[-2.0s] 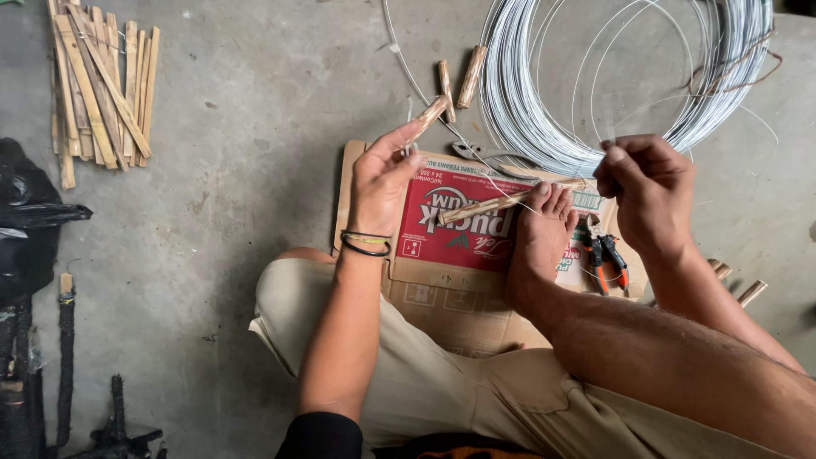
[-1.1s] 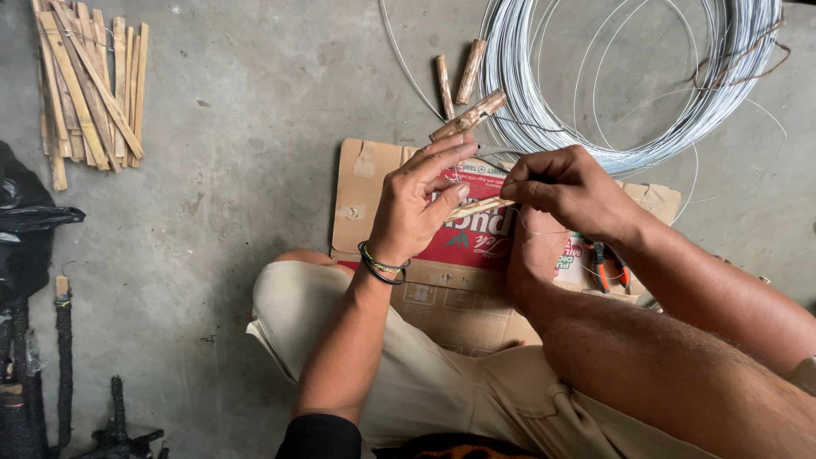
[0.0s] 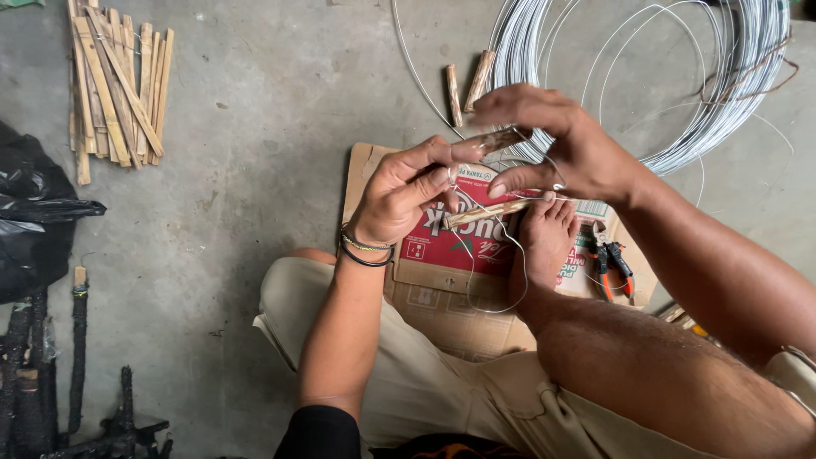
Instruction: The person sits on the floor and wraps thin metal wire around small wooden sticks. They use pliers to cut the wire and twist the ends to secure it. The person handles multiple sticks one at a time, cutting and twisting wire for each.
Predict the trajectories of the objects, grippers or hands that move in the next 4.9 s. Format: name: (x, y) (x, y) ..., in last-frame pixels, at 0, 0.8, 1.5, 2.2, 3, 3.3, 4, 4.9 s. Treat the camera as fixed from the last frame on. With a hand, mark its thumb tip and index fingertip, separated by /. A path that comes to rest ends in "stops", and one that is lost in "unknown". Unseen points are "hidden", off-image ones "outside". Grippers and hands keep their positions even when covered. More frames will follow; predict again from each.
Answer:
short wooden stick with wire attached: (497, 139) (520, 122) (550, 144) (523, 175) (517, 166) (523, 185) (535, 197) (527, 171)
left hand: (448, 170)/(467, 147) (386, 163)/(381, 153) (282, 159)/(276, 148) (493, 181)/(489, 159) (496, 184)/(487, 167) (517, 203)/(491, 180) (501, 203)/(511, 181) (479, 190)/(488, 173)
right hand: (500, 189)/(483, 126) (529, 127)/(527, 121) (566, 137)/(560, 129) (525, 153)/(514, 156) (521, 165)/(512, 166) (531, 187)/(525, 189) (543, 204)/(530, 202) (529, 226)/(502, 206)

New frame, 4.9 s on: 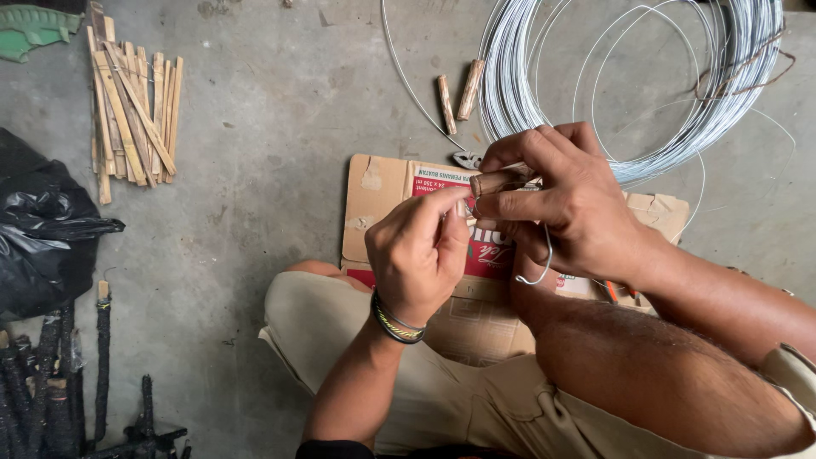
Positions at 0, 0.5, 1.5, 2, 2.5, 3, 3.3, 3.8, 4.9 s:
short wooden stick with wire attached: (502, 181) (498, 178) (509, 193) (527, 144) (554, 164) (576, 157) (550, 127) (489, 93) (506, 84)
gray metal pliers: (468, 159) (468, 159) (468, 159) (468, 159) (468, 159) (468, 159) (468, 159) (468, 159) (473, 206)
left hand: (455, 202)/(461, 186) (450, 194)/(452, 193) (464, 208)/(458, 206) (470, 219)/(470, 214) (443, 182)/(450, 169) (463, 190)/(450, 186) (454, 187)/(459, 185) (430, 174)/(435, 182) (441, 170)/(446, 174)
right hand: (511, 234)/(481, 217) (496, 225)/(485, 212) (501, 194)/(495, 196) (522, 140)/(526, 137) (572, 144)/(567, 143) (589, 124)/(582, 128) (559, 98)/(553, 97) (491, 237)/(472, 214) (482, 212)/(488, 206)

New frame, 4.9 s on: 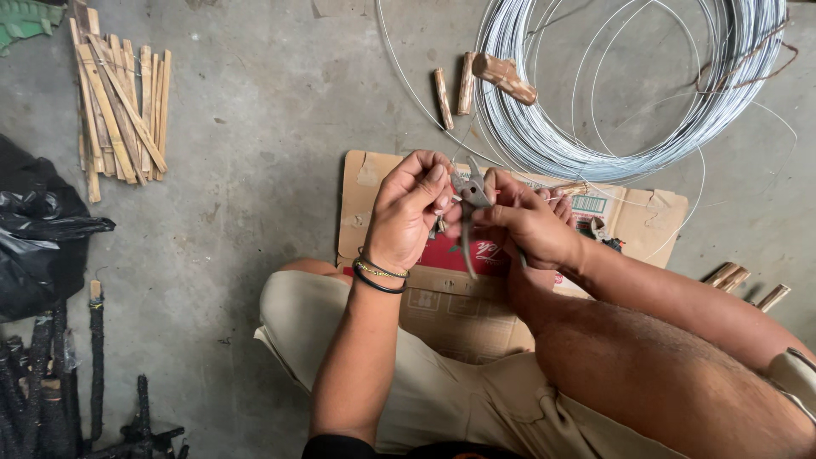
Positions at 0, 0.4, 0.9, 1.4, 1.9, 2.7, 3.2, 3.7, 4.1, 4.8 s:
short wooden stick with wire attached: (505, 79) (503, 75) (509, 75) (503, 72) (505, 71) (511, 80) (487, 83) (482, 83) (471, 86) (470, 106)
gray metal pliers: (473, 209) (488, 199) (478, 186) (482, 180) (480, 178) (486, 175) (485, 174) (484, 168) (480, 177) (486, 178)
left hand: (439, 168)/(445, 172) (441, 168)/(445, 170) (449, 170)/(449, 172) (452, 168)/(450, 173) (453, 173)/(456, 178) (465, 182)/(470, 182) (466, 183)/(466, 182) (474, 190)/(467, 181) (458, 168)/(450, 172) (447, 160)/(446, 152)
right hand: (481, 210)/(487, 203) (487, 206)/(472, 191) (476, 207)/(470, 174) (488, 202)/(488, 165) (480, 199)/(483, 161) (492, 191)/(497, 160) (491, 200)/(493, 162) (494, 192)/(496, 158) (501, 201)/(490, 174) (496, 204)/(501, 181)

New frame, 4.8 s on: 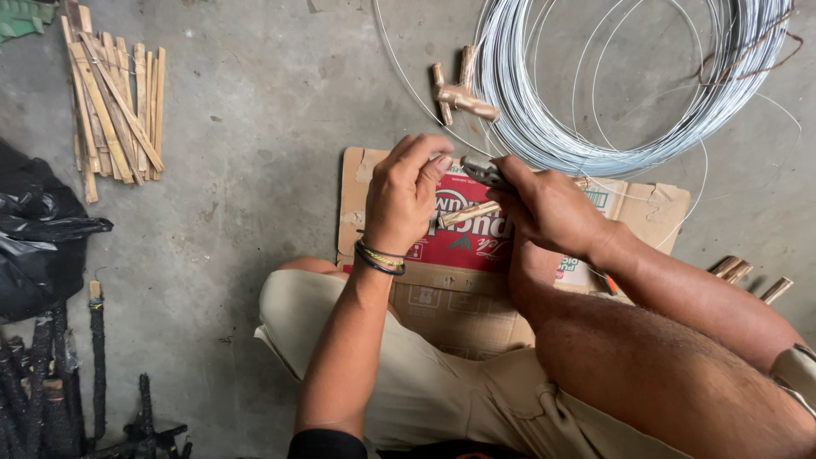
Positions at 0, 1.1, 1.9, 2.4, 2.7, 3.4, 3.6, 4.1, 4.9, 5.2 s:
short wooden stick with wire attached: (468, 102) (455, 92) (430, 124) (468, 81) (458, 89) (541, 61) (555, 63) (529, 128) (535, 132) (527, 140)
gray metal pliers: (485, 175) (477, 173) (478, 178) (479, 177) (460, 224) (488, 245) stops
left hand: (445, 157)/(444, 150) (454, 184)/(464, 185) (454, 184)/(462, 180) (452, 186)/(461, 178) (424, 183)/(433, 177) (440, 183)/(450, 180) (431, 156)/(436, 133) (531, 140)/(521, 114) (528, 143)/(528, 115) (525, 152)/(523, 124)
right hand: (495, 201)/(500, 178) (497, 192)/(484, 157) (483, 204)/(495, 184) (486, 203)/(492, 176) (466, 237)/(462, 210) (565, 91)/(553, 66) (581, 97)/(587, 60) (554, 148)/(578, 82) (575, 153)/(565, 113) (569, 149)/(560, 115)

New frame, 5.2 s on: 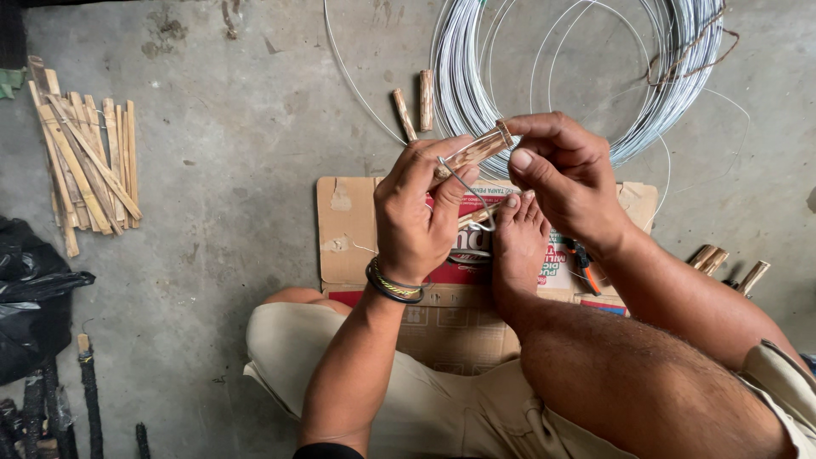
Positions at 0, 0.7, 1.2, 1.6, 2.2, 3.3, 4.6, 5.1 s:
short wooden stick with wire attached: (474, 152) (477, 150) (463, 162) (473, 165) (471, 176) (482, 164) (491, 158) (507, 132)
left hand: (470, 163)/(464, 138) (479, 182)/(447, 134) (413, 181)/(414, 160) (415, 190)/(414, 158) (417, 193)/(415, 159) (433, 187)/(422, 149) (449, 175)/(447, 141) (453, 151)/(453, 125)
right hand: (517, 156)/(505, 126) (497, 150)/(482, 116) (502, 150)/(496, 142) (492, 183)/(481, 137) (488, 199)/(483, 146) (484, 179)/(477, 149) (515, 137)/(495, 127) (513, 78)/(509, 93)

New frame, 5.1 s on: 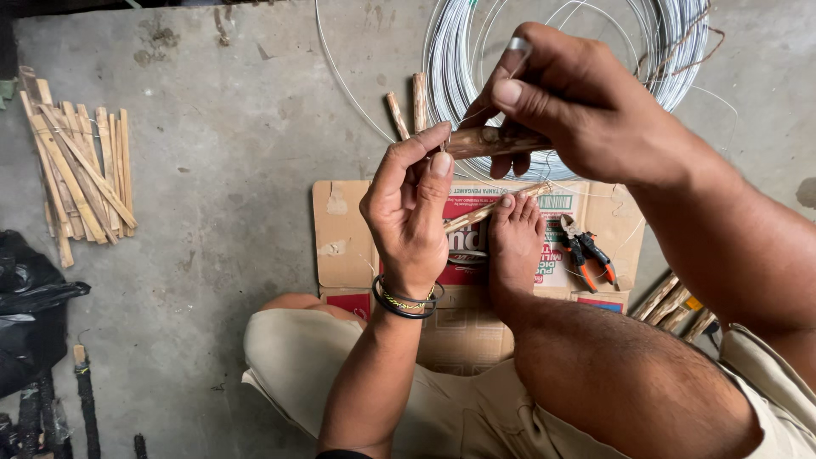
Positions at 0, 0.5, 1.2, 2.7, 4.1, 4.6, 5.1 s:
short wooden stick with wire attached: (497, 140) (501, 134) (485, 140) (495, 153) (505, 163) (488, 139) (522, 145)
left hand: (444, 160)/(443, 134) (443, 161)/(429, 154) (458, 165)/(448, 150) (465, 179)/(460, 184) (444, 174)/(443, 145) (443, 157)/(440, 123) (473, 167)/(477, 123)
right hand: (501, 87)/(498, 102) (500, 91)/(502, 112) (477, 136)/(467, 145) (490, 133)/(514, 152) (495, 157)/(485, 163) (506, 140)/(490, 113) (548, 148)/(541, 105)

